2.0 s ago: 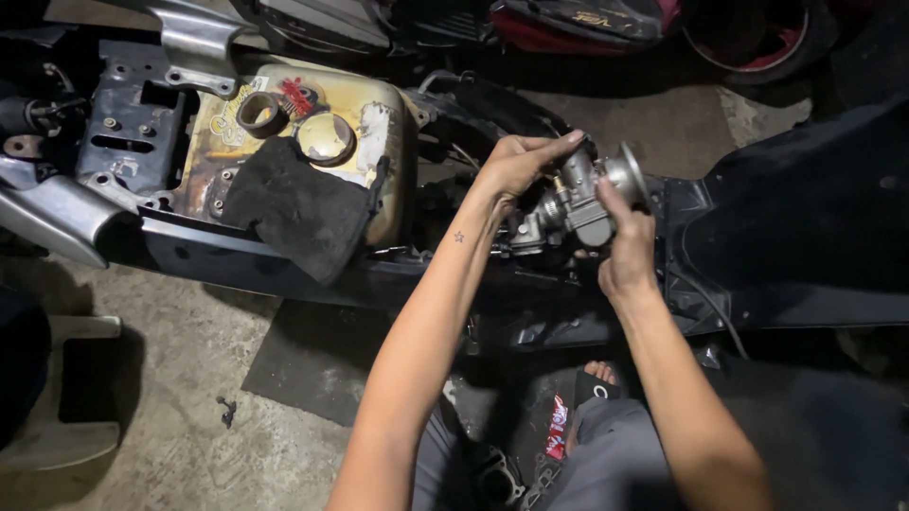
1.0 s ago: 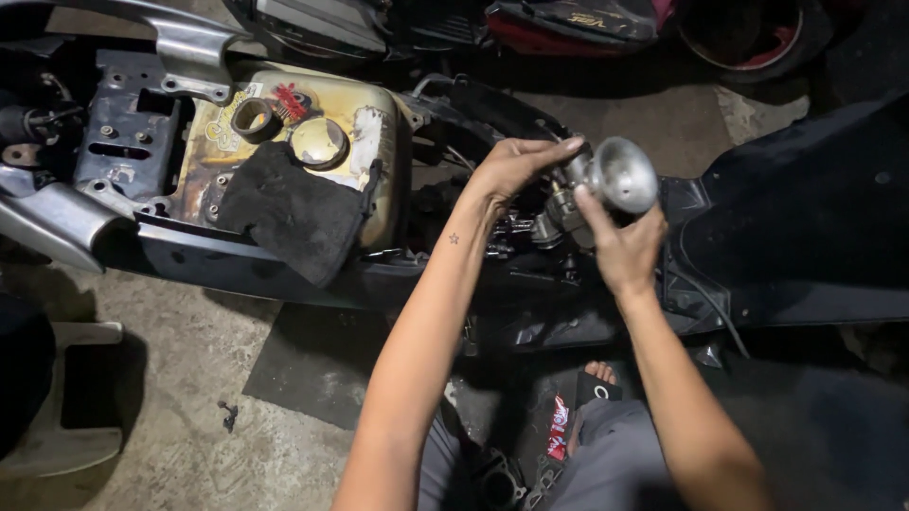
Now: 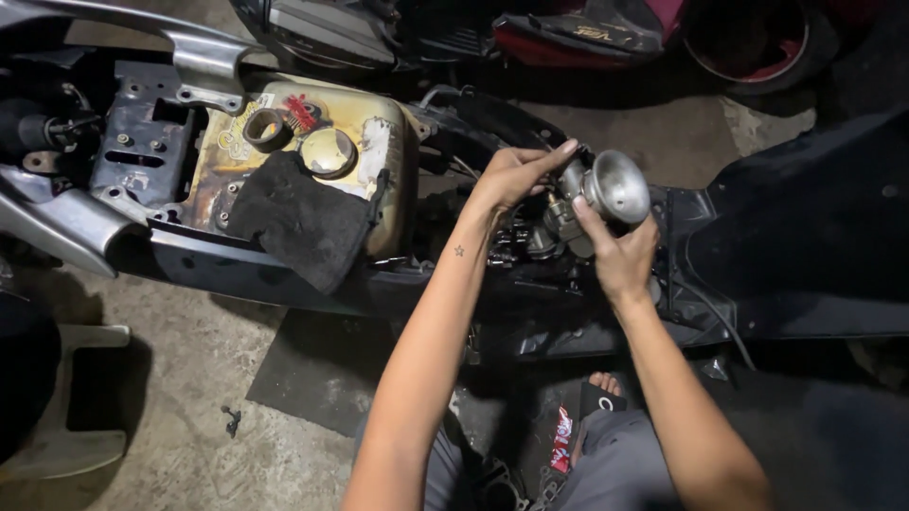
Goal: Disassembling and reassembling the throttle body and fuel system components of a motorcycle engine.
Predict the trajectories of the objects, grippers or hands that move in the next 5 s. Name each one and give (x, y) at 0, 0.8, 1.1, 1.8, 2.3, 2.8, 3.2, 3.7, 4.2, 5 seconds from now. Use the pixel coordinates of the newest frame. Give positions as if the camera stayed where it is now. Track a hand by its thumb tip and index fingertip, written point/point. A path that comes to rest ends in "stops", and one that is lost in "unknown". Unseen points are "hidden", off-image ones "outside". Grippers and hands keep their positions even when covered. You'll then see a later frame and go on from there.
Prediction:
left hand: (575, 150)/(563, 161) (579, 148)/(563, 158) (585, 150)/(569, 150) (572, 148)/(557, 152) (577, 151)/(564, 152) (566, 149)/(555, 147) (566, 147)/(558, 146) (573, 151)/(568, 142) (561, 148)/(551, 139) (565, 146)/(556, 142)
right hand: (563, 198)/(596, 187) (559, 204)/(597, 187) (564, 194)/(595, 190) (586, 187)/(600, 187) (556, 198)/(598, 184) (559, 200)/(596, 185) (562, 197)/(596, 185) (567, 195)/(598, 184) (564, 198)/(598, 186) (559, 198)/(595, 186)

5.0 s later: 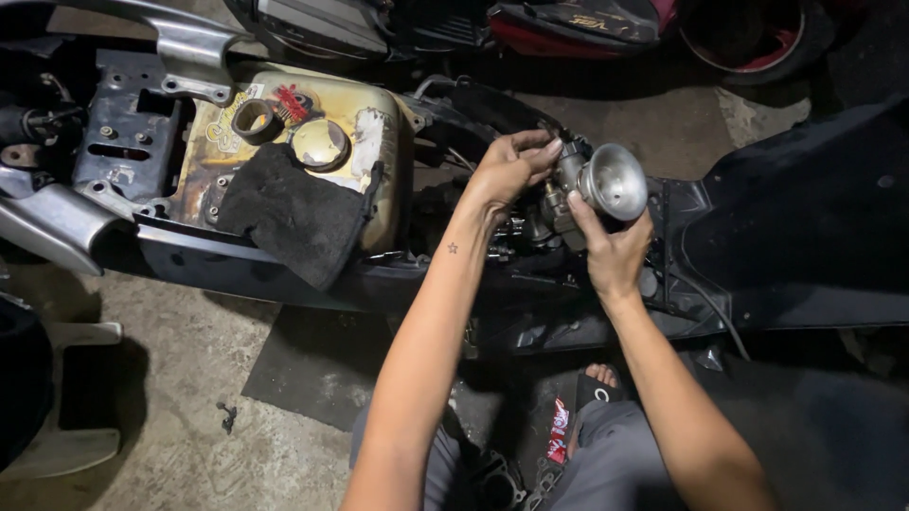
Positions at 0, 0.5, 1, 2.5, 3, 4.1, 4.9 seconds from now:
left hand: (563, 142)/(553, 139) (573, 148)/(553, 134) (575, 148)/(563, 148) (569, 146)/(566, 147) (574, 143)/(570, 146) (568, 143)/(563, 150) (564, 142)/(557, 153)

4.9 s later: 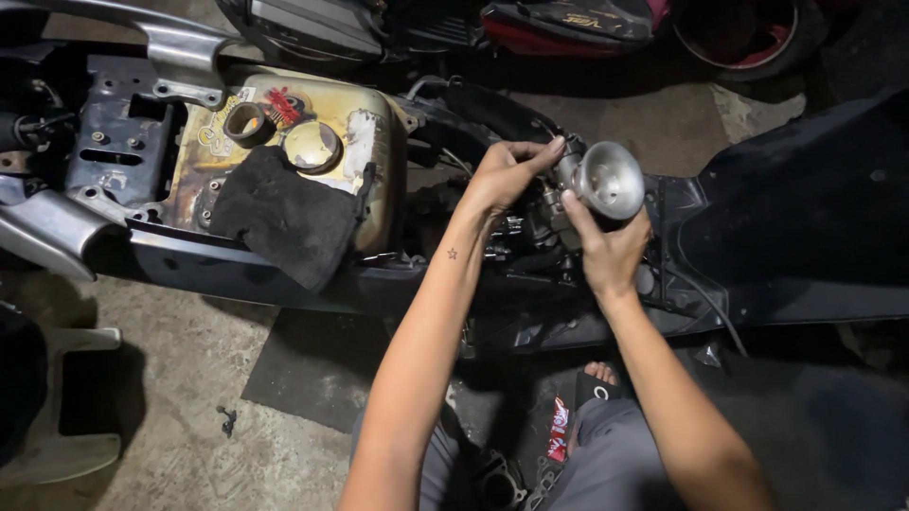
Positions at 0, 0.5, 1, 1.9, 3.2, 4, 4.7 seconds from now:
left hand: (564, 143)/(557, 154) (567, 145)/(563, 156) (570, 147)/(566, 159) (570, 148)/(561, 158) (573, 144)/(561, 152) (587, 147)/(568, 155) (585, 139)/(577, 148)

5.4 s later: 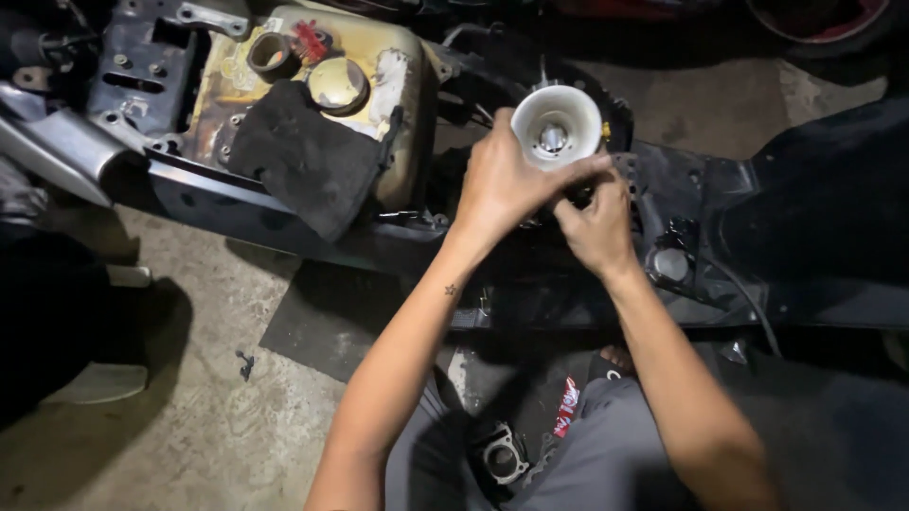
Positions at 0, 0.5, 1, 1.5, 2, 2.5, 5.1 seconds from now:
silver carburetor with flared intake: (558, 142) (527, 145) (542, 154) (526, 127) (509, 127) (495, 160) hidden
left hand: (611, 169)/(532, 130) (549, 164)/(492, 128) (550, 180)/(509, 132) (478, 116)/(423, 32) (374, 121)/(364, 70) (383, 103)/(361, 29) (390, 96)/(338, 58)
right hand: (541, 191)/(557, 170) (605, 156)/(597, 125) (584, 205)/(549, 89) (542, 171)/(554, 72) (511, 176)/(531, 88) (495, 203)/(502, 119) unknown

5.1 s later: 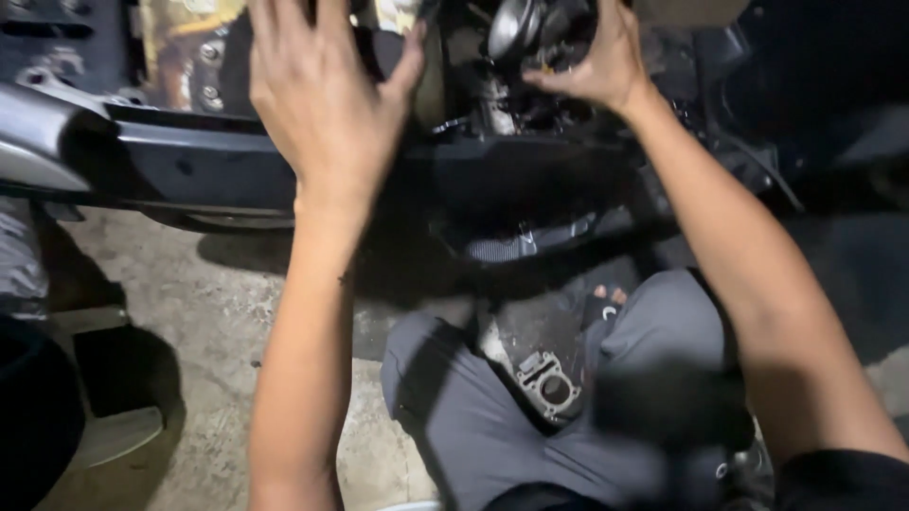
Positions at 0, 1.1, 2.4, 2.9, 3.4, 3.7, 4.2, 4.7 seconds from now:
silver carburetor with flared intake: hidden (504, 79) (499, 85) (502, 82) (493, 95) (494, 102) (507, 101) (510, 100)
left hand: (409, 24)/outside outside (388, 4)/outside (387, 12)/outside (392, 10)/outside stops

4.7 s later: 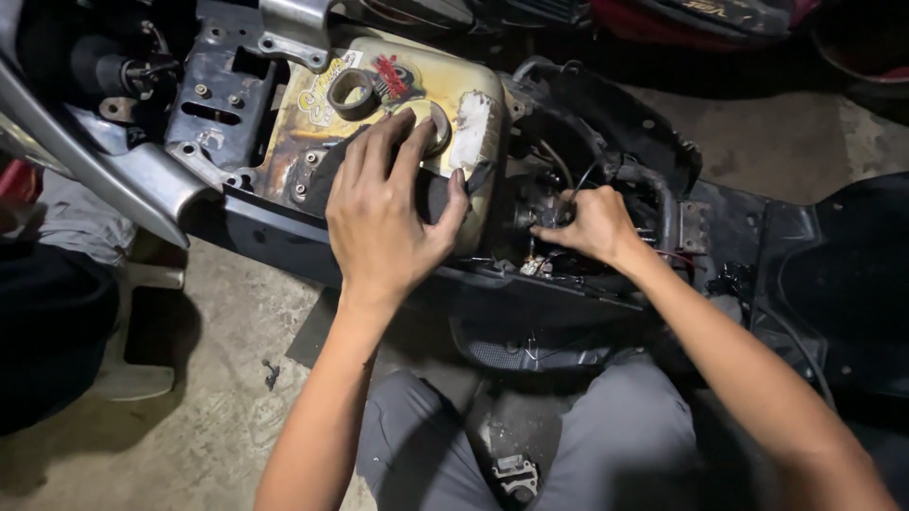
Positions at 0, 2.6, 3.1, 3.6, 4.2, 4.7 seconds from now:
silver carburetor with flared intake: (543, 214) (528, 173) (521, 183) (510, 170) (528, 177) (550, 176)
red wire with black connector: (683, 257) (683, 257) (683, 257) (683, 257) (660, 217) (721, 175)
left hand: (454, 175)/(426, 122) (500, 96)/(542, 107) (490, 137)/(521, 128) (486, 148)/(495, 135) (503, 168)/(500, 161) (678, 151)/(640, 157)

